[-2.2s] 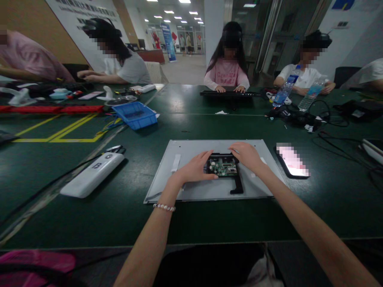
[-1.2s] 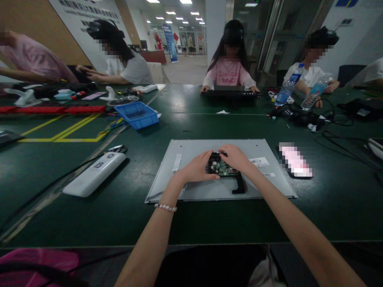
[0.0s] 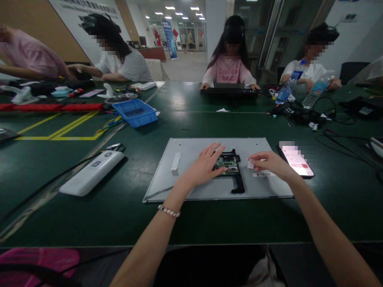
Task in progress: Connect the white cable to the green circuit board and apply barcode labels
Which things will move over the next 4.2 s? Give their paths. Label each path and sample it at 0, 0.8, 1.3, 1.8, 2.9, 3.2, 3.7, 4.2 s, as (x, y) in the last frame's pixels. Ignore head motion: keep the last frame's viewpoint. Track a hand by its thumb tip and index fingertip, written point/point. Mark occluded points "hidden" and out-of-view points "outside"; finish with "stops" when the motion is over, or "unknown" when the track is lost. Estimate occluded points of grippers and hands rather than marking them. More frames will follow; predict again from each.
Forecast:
long white tape strip: (176, 162) (176, 162) (176, 162) (176, 162) (176, 162) (176, 162) (178, 162) (194, 176)
short white tape strip: (251, 164) (244, 168) (242, 169) (239, 168) (242, 169) stops
left hand: (225, 169)/(226, 147) (235, 176)/(241, 164) (237, 178)/(243, 166) (237, 178)/(241, 172) (219, 157)/(223, 149) (180, 154)/(184, 144) (179, 157)/(180, 156) (190, 166)/(191, 166)
right hand: (253, 163)/(248, 160) (246, 167)/(244, 166) (244, 167)/(243, 166) (243, 168)/(240, 167) (251, 161)/(247, 160) (250, 161)/(246, 160) (249, 161)/(245, 161) (247, 161)/(241, 161)

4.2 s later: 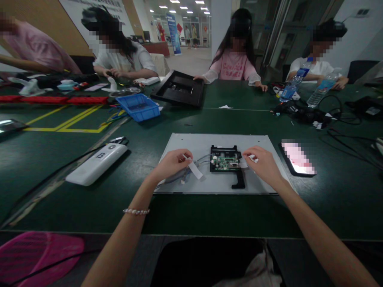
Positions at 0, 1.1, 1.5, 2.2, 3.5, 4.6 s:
long white tape strip: (195, 170) (196, 170) (194, 168) (194, 165) (177, 157) (177, 158)
short white tape strip: (243, 165) (243, 165) (243, 163) (256, 157) (264, 156) (264, 156)
tiny white tape piece: hidden hidden hidden hidden (233, 139) (248, 143)
left hand: (191, 160)/(192, 160) (200, 179)/(197, 166) (197, 165)/(195, 161) (191, 159)/(192, 153) (170, 152)/(175, 151) (224, 163)/(224, 141)
right hand: (248, 157)/(242, 157) (249, 160)/(245, 158) (246, 164)/(243, 161) (262, 155)/(260, 155) (234, 140)/(231, 140) (255, 160)/(252, 154)

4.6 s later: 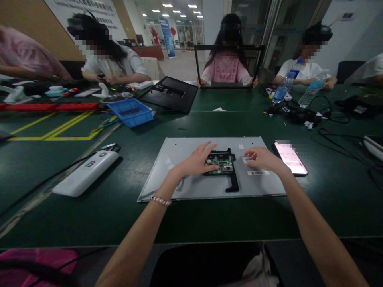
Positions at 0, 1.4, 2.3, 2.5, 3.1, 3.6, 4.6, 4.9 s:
short white tape strip: (256, 160) (256, 160) (256, 160) (256, 160) (247, 161) (244, 161) (235, 167) (234, 167)
tiny white tape piece: (241, 147) (239, 144) (215, 148) stops
left hand: (217, 168)/(217, 145) (218, 174)/(215, 147) (219, 175)/(215, 147) (219, 175)/(216, 146) (224, 178)/(231, 163) (226, 178)/(232, 162) (230, 177)/(236, 170) (230, 176)/(235, 170)
right hand: (249, 164)/(246, 157) (240, 146)/(238, 145) (217, 152)/(215, 152) (219, 152)/(217, 149) (256, 163)/(252, 160) (251, 162)/(249, 160) (239, 169)/(237, 167) (241, 170)/(236, 172)

